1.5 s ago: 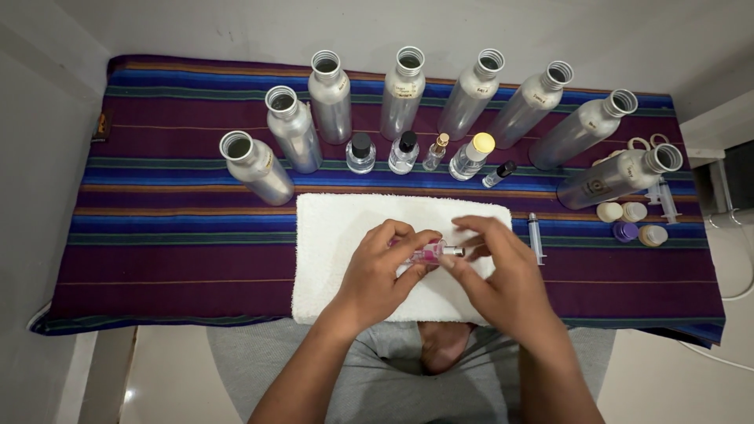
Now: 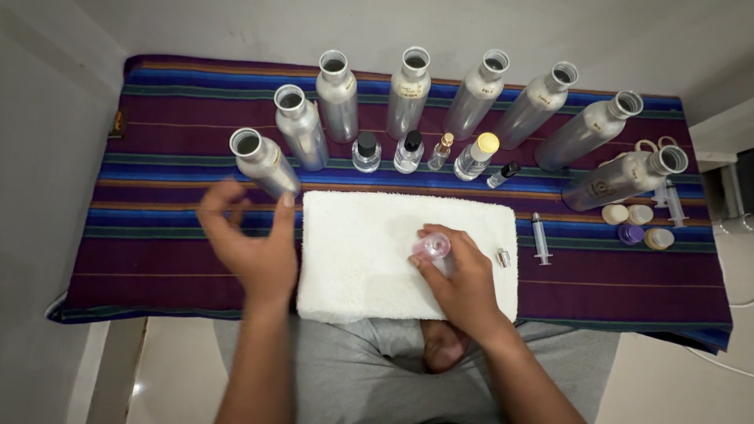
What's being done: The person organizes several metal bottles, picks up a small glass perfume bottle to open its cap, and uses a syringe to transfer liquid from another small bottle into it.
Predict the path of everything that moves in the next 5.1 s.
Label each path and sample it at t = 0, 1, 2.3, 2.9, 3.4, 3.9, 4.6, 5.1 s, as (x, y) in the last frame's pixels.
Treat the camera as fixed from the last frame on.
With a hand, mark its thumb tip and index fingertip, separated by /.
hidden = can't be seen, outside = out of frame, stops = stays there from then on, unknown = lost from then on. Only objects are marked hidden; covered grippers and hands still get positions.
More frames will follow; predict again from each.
small pink glass perfume bottle: (431, 250) (459, 232) stops
aluminium bottle: (267, 165) (384, 234) (405, 257) (407, 257) (398, 246) (394, 243) (243, 174) (258, 180)
clear plastic syringe: (541, 238) (541, 238) (453, 270) (454, 262) (456, 256) (458, 253) (506, 238) (494, 233)
left hand: (290, 198)/(237, 191) (409, 260)/(375, 213) (400, 267)/(398, 231) (397, 271)/(403, 231) (397, 266)/(390, 222) (394, 263)/(387, 221) (286, 184)/(243, 166) (375, 246)/(357, 233)
right hand: (414, 260)/(424, 232) (504, 245)/(526, 221) (461, 274)/(461, 272) (493, 285)/(454, 272) (513, 268)/(496, 257) (526, 282)/(510, 259) (553, 278)/(554, 263) (532, 298)/(538, 281)

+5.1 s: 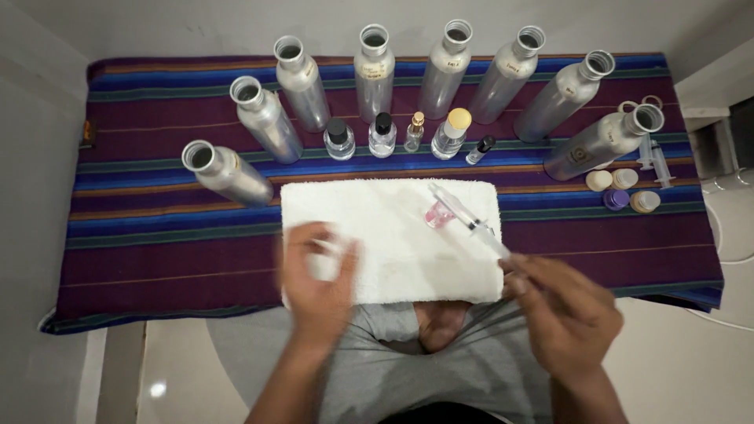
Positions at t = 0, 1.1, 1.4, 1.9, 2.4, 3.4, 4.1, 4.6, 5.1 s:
small pink glass perfume bottle: (439, 213) (443, 224) (404, 239) (380, 247) (383, 248) (384, 252) (385, 254) (387, 254) (396, 249)
clear plastic syringe: (467, 219) (476, 271) (455, 271) (443, 255) (438, 252) (432, 256) (429, 265) (433, 246) (422, 239)
left hand: (351, 242)/(331, 230) (455, 240)/(447, 209) (408, 252)/(413, 219) (379, 261)/(388, 229) (385, 262)/(393, 232) (383, 264)/(396, 234) (389, 266)/(398, 237) (407, 263)/(396, 230) (406, 269)/(397, 230)
right hand: (511, 282)/(517, 264) (565, 342)/(522, 239) (609, 283)/(510, 239) (551, 252)/(469, 229) (546, 249)/(464, 228) (501, 244)/(465, 235) (490, 256)/(471, 244) (445, 263)/(445, 247) (507, 243)/(524, 225)

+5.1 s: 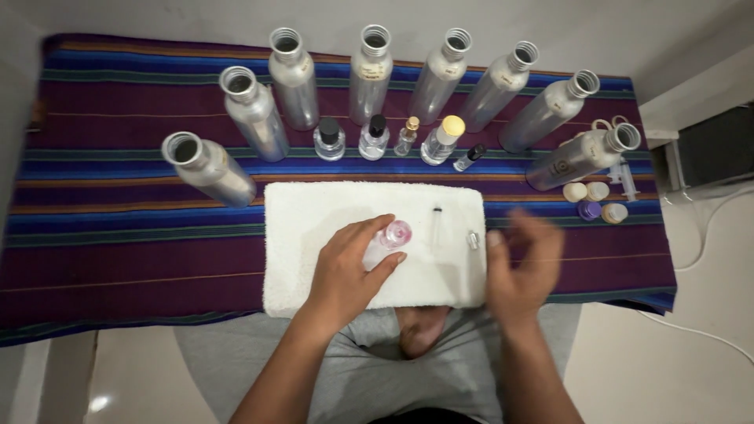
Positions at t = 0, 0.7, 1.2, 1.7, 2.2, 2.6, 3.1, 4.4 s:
small pink glass perfume bottle: (390, 238) (392, 254) (400, 240) stops
clear plastic syringe: (437, 226) (437, 226) (437, 226) (437, 226) (461, 221) (461, 212) (464, 195) (407, 192)
aluminium bottle with dark logo: (580, 158) (571, 170) (402, 188) (395, 185) (376, 161) (348, 196) (364, 200) (367, 198)
left hand: (400, 257)/(391, 219) (404, 262)/(399, 239) (415, 278)/(385, 237) (387, 219)/(367, 146) (394, 193)/(371, 140) (382, 210)/(344, 157) (382, 216)/(363, 162) (363, 217)/(373, 167)
right hand: (496, 233)/(514, 216) (545, 184)/(619, 133) (389, 219)/(402, 151) (434, 262)/(421, 235) (444, 255)/(443, 235) (470, 240)/(472, 236) (486, 214)/(488, 212) (444, 201)/(413, 198)

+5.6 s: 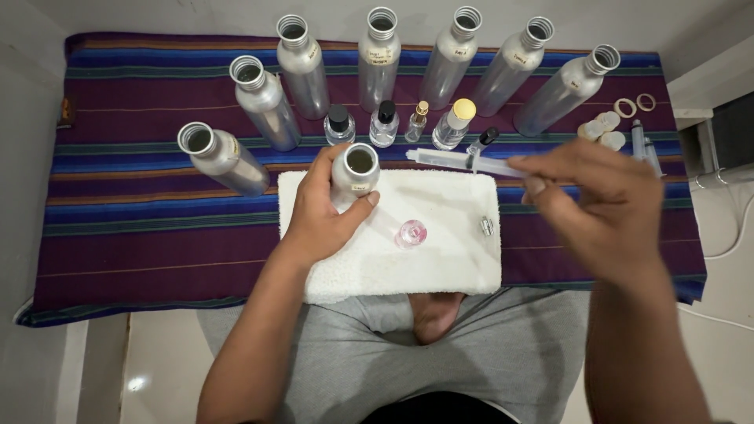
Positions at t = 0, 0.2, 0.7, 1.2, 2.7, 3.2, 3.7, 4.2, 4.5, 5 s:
small pink glass perfume bottle: (410, 234) (410, 234) (410, 234) hidden (413, 252) (413, 252) (414, 246) (408, 234) (404, 223) (404, 223)
clear plastic syringe: (459, 161) (465, 184) (465, 213) (438, 261) (489, 275) (491, 263) (479, 252) (469, 225) (455, 225) (449, 224)
aluminium bottle with dark logo: (353, 177) (351, 180) (350, 195) stops
left hand: (373, 195)/(352, 147) (373, 200)/(357, 158) (420, 264)/(411, 222) (422, 245)/(440, 245) (416, 256)/(420, 235) (409, 253)/(419, 235) (412, 255)/(420, 228) (420, 238)/(409, 214) (424, 251)/(388, 213) (372, 211)/(342, 163)
right hand: (527, 174)/(516, 161) (519, 199)/(512, 187) (515, 269)/(515, 245) (466, 358)/(476, 306) (584, 298)/(495, 264) (566, 264)/(495, 257) (522, 248)/(495, 242) (474, 248)/(482, 230) (452, 252)/(459, 238) (460, 245)/(465, 232)

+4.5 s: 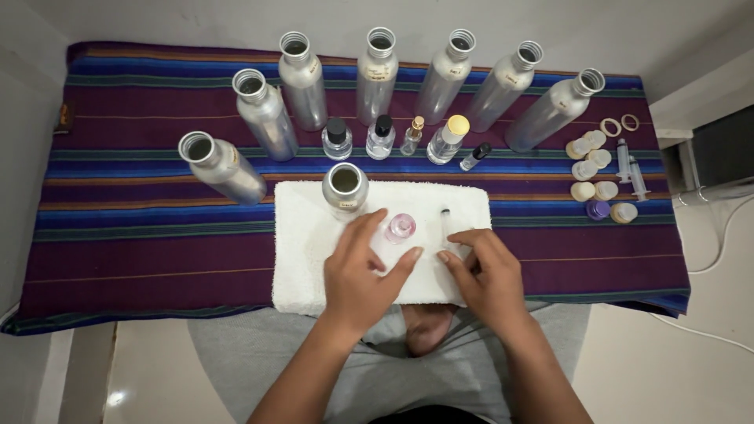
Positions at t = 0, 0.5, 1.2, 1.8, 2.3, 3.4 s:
aluminium bottle with dark logo: (345, 191) (343, 190) (504, 171) (584, 158) (572, 158) (562, 158)
aluminium bottle with small label: (504, 87) (504, 87) (504, 87) (504, 87) (504, 87) (527, 52)
left hand: (416, 251)/(382, 214) (367, 211)/(339, 165) (497, 230)/(484, 98) (361, 209)/(351, 189) stops
right hand: (443, 254)/(450, 240) (451, 246)/(456, 234) (534, 157)/(544, 139) (594, 132)/(623, 121) (588, 136)/(622, 114) (560, 28)/(595, 56)

